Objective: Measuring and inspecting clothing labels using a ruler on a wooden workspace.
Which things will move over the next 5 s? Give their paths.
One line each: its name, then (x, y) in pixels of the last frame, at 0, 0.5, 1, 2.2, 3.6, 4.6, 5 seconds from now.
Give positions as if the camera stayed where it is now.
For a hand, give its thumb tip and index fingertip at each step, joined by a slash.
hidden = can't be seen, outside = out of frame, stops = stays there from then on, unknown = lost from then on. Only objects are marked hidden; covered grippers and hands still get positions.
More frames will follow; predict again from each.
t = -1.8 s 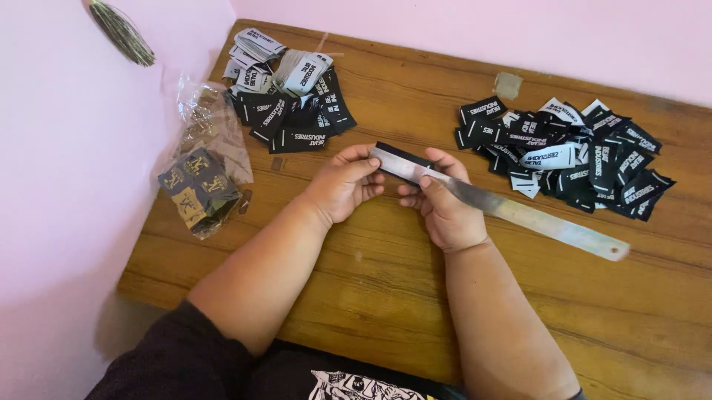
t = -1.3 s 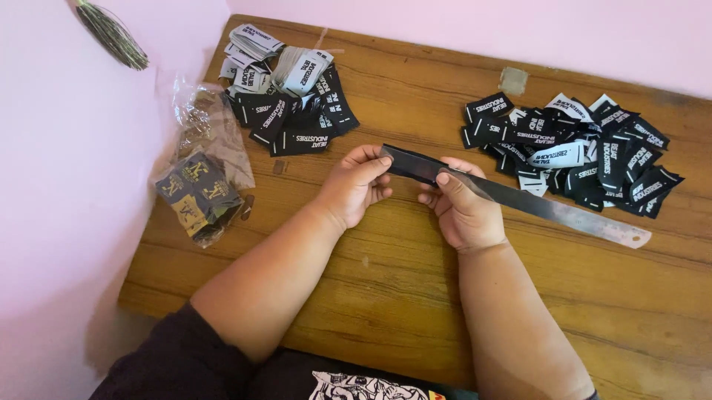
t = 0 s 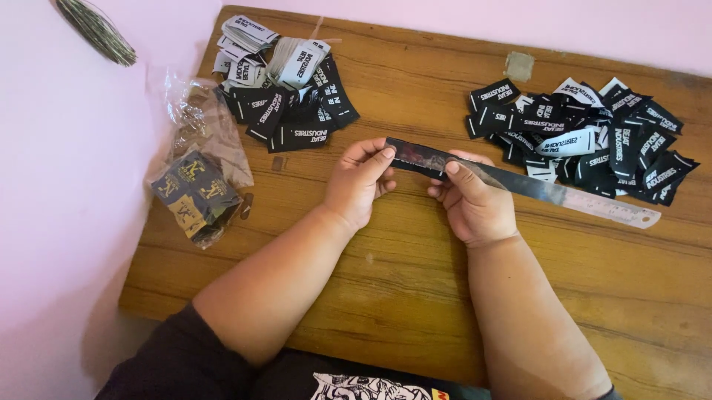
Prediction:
steel ruler: (521, 186) (519, 182) (526, 162) (534, 194) (559, 197) (536, 189) (530, 184)
black woven clothing label: (418, 160) (419, 163) (425, 193) (416, 182) (417, 193) (431, 169) (425, 172)
left hand: (392, 153)/(388, 146) (393, 155)/(390, 142) (417, 193)/(428, 173) (406, 168)/(409, 162) (413, 179)/(414, 155) (405, 167)/(400, 159) (402, 164)/(395, 155)
right hand: (448, 163)/(452, 153) (448, 166)/(453, 154) (439, 195)/(432, 166) (429, 178)/(425, 169) (430, 182)/(433, 166) (445, 170)/(449, 163) (442, 173)/(452, 173)

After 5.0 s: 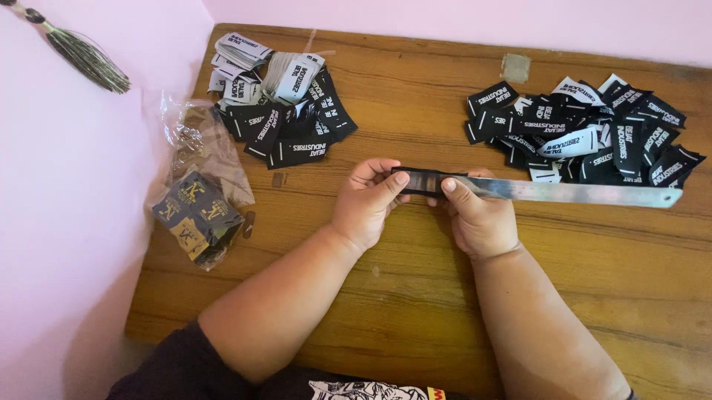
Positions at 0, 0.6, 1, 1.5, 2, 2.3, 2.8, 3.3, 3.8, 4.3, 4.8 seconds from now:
steel ruler: (536, 191) (538, 192) (535, 194) (539, 180) (552, 160) (563, 178) (561, 198) (560, 197) (557, 202) (541, 185) (536, 186)
black woven clothing label: (428, 182) (426, 184) (422, 184) (427, 188) (424, 199) (421, 192) (422, 203) (420, 198) (430, 195) (432, 186) (430, 180)
left hand: (404, 175)/(396, 167) (404, 174)/(399, 168) (398, 170)/(392, 166) (402, 173)/(393, 172) (415, 195)/(423, 175) (417, 188)/(417, 179) (421, 192)/(410, 188) (417, 188)/(411, 182) (415, 185)/(409, 181) (417, 185)/(415, 185) (407, 178)/(406, 175)
right hand: (445, 183)/(456, 182) (439, 185)/(455, 182) (443, 185)/(450, 170) (452, 180)/(458, 165) (442, 196)/(450, 160) (465, 180)/(475, 155) (443, 186)/(443, 180) (427, 192)/(432, 179) (444, 183)/(442, 171) (442, 183)/(459, 164) (455, 181)/(471, 157)

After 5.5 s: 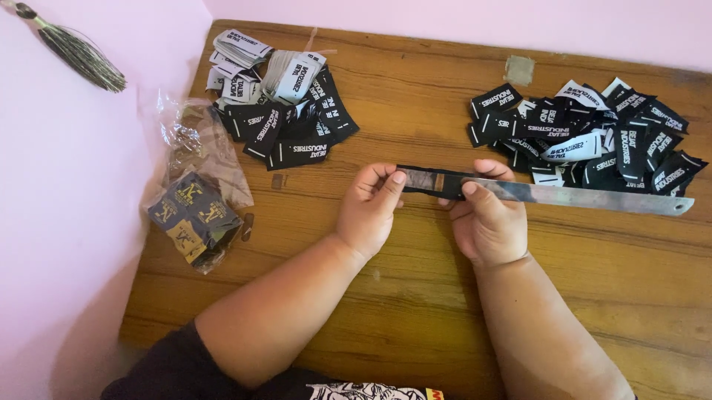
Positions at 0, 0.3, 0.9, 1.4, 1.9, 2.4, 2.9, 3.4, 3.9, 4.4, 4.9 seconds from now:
steel ruler: (543, 194) (540, 196) (538, 195) (542, 195) (528, 182) (477, 185) stops
black woven clothing label: (432, 182) (430, 183) (431, 186) (432, 186) (425, 200) (409, 197) (411, 211) (405, 190) (429, 189) (416, 206) (420, 202)
left hand: (400, 177)/(398, 175) (396, 175)/(396, 174) (395, 177)/(395, 174) (395, 176)/(395, 170) (416, 188)/(406, 181) (414, 188)/(405, 185) (414, 187)/(402, 173) (402, 175)/(396, 166) (403, 176)/(401, 169) (422, 201)/(423, 197) (415, 186)/(419, 188)
right hand: (462, 187)/(479, 167) (469, 185)/(478, 171) (470, 184)/(482, 176) (469, 186)/(483, 177) (497, 170)/(499, 164) (468, 195)/(459, 204) (424, 208)/(420, 207) (439, 197)/(444, 162) (452, 184)/(452, 183) (412, 212)/(414, 207) (421, 208)/(423, 202)

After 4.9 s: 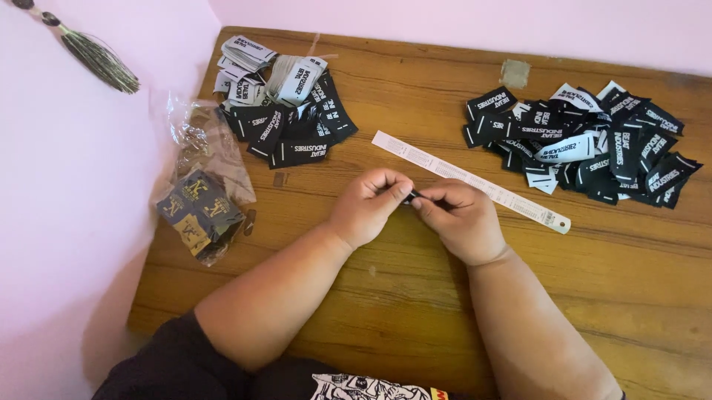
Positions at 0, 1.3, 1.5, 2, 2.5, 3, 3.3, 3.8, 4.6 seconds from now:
steel ruler: (471, 181) (471, 181) (471, 183) (481, 196) (482, 197) (481, 195) (480, 198) (481, 182) (464, 183)
black woven clothing label: (412, 197) (497, 134) (507, 135) stops
black woven clothing label with white back: (299, 152) (298, 152) (298, 152) (297, 130) (274, 113) (279, 105) (279, 108) (281, 105) (313, 111)
left hand: (408, 181)/(412, 183) (323, 143)/(318, 129) (322, 164)/(306, 151) (308, 129)/(301, 139) (276, 122)/(269, 115) (273, 111)/(269, 114) (267, 114)/(262, 118) (276, 113)/(260, 110) (315, 129)/(304, 128)
right hand: (413, 203)/(415, 198) (457, 176)/(481, 138) (451, 195)/(455, 177) (490, 220)/(486, 210) (498, 217)/(493, 205) (489, 218)/(496, 193) (486, 218)/(496, 190) (487, 191)/(486, 183) (469, 189)/(472, 182)

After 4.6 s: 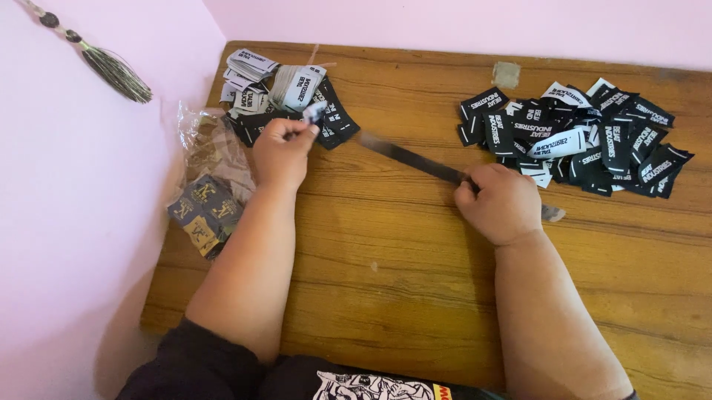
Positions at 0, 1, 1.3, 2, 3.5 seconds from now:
black woven clothing label with white back: (313, 114) (310, 112) (353, 134) (338, 147) (373, 169)
left hand: (314, 132)/(304, 131) (314, 123)/(306, 126) (358, 154)/(349, 149) (330, 128)/(323, 129) (374, 177)/(385, 167)
right hand: (464, 184)/(466, 177) (457, 179)/(469, 175) (456, 174)/(471, 172) (447, 182)/(462, 182) (435, 193)/(452, 179)

